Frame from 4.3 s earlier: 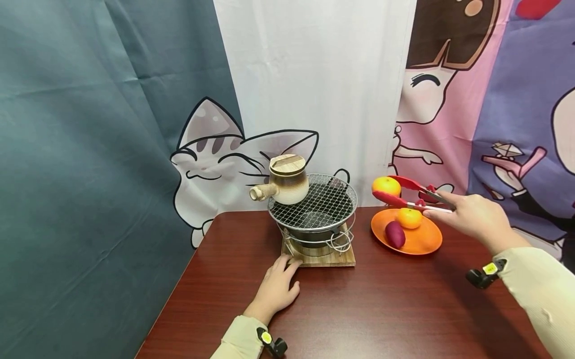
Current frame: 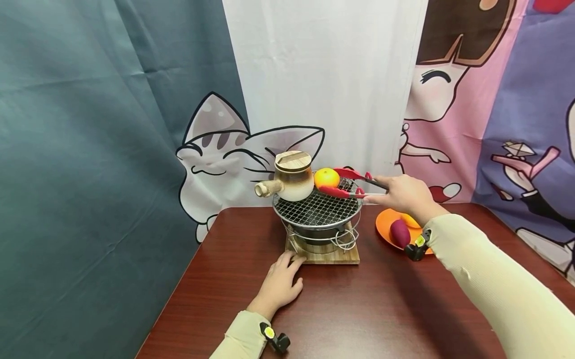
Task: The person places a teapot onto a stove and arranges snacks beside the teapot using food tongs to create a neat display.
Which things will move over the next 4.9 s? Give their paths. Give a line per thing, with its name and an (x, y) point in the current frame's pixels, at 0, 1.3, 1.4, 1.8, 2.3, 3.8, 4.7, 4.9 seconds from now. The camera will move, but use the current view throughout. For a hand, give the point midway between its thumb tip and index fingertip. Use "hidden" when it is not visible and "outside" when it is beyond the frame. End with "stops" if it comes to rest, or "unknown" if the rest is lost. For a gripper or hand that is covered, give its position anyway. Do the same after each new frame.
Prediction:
red-tipped metal tongs: (361, 185) (395, 186) (402, 188) (425, 196) (441, 204) (443, 225) stops
right hand: (369, 188) (405, 188) (412, 190) (437, 200) (456, 210) (458, 231) stops

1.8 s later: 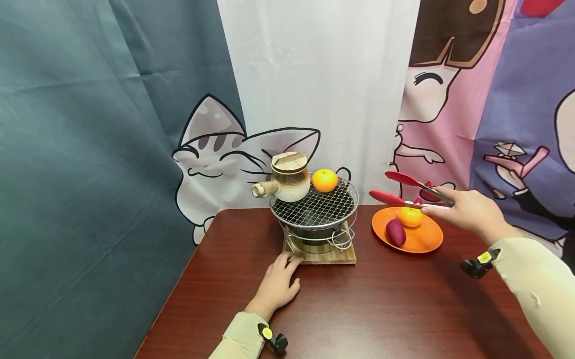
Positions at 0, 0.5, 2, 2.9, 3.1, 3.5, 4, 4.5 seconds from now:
red-tipped metal tongs: (420, 195) (435, 203) (438, 224) (438, 223) (437, 221) (435, 214) (430, 207) (425, 201)
orange mandarin: (410, 216) (410, 216) (410, 215) (411, 212) (410, 209) (406, 204) (400, 196) (393, 190)
right hand: (431, 199) (450, 209) (452, 230) (452, 229) (451, 226) (448, 220) (444, 212) (438, 205)

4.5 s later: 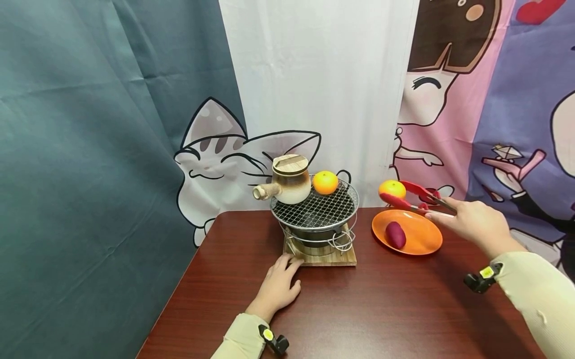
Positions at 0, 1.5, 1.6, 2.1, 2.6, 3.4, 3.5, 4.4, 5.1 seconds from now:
red-tipped metal tongs: (424, 202) (397, 198) (394, 198) (385, 201) (383, 203) (410, 205) (416, 208) (430, 233) (427, 244)
orange mandarin: (393, 191) (359, 187) (356, 188) (346, 193) stops
right hand: (437, 206) (410, 202) (406, 202) (397, 206) (395, 206) (422, 211) (427, 213) (441, 235) (440, 249)

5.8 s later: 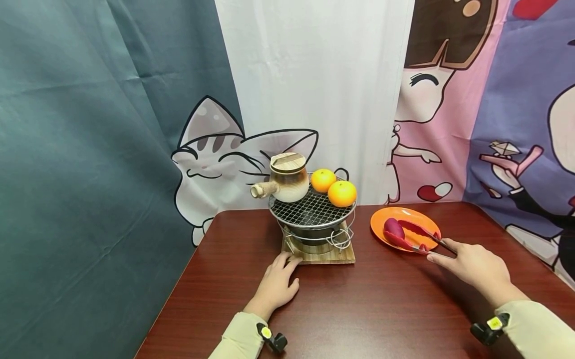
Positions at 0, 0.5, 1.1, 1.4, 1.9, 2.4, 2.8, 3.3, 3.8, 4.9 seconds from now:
red-tipped metal tongs: (426, 242) (425, 242) (429, 238) (431, 233) (432, 218) (432, 203) (430, 196) (420, 195) (400, 202) (363, 216)
purple sweet potato: (394, 230) (393, 229) (395, 223) (395, 217) (393, 201) (392, 185) (385, 178) (369, 174) (345, 182) (315, 207)
right hand: (439, 249) (438, 247) (441, 243) (444, 238) (445, 224) (448, 210) (445, 205) (435, 204) (412, 211) (372, 222)

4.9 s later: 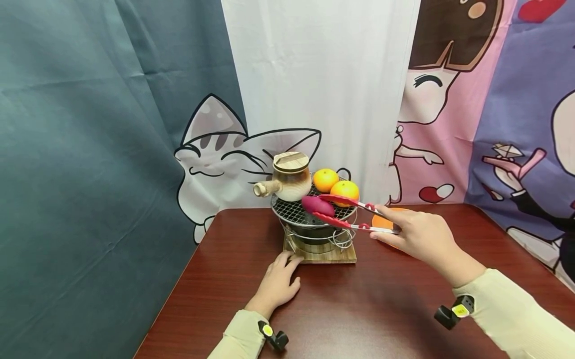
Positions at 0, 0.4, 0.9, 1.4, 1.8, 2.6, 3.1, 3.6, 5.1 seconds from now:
red-tipped metal tongs: (366, 216) (364, 216) (366, 217) (369, 216) (372, 216) (375, 217) (373, 218) (372, 214) (411, 195)
right hand: (374, 222) (372, 222) (374, 222) (380, 220) (384, 220) (385, 220) (384, 221) (385, 217) (420, 205)

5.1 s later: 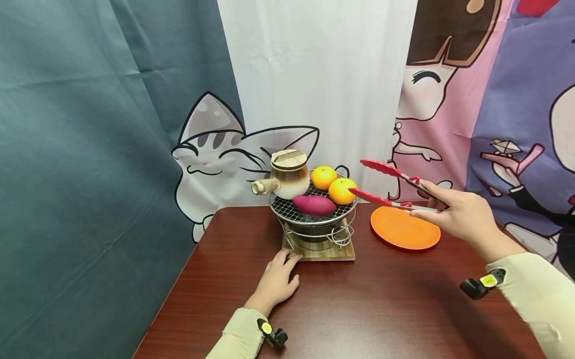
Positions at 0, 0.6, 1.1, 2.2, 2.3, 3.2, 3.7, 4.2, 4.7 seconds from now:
red-tipped metal tongs: (409, 192) (419, 189) (432, 190) (467, 205) (469, 206) (487, 223) (484, 235) (482, 238) (481, 239)
right hand: (418, 202) (430, 196) (445, 196) (479, 212) (480, 215) (496, 240) (494, 248) (493, 253) (493, 254)

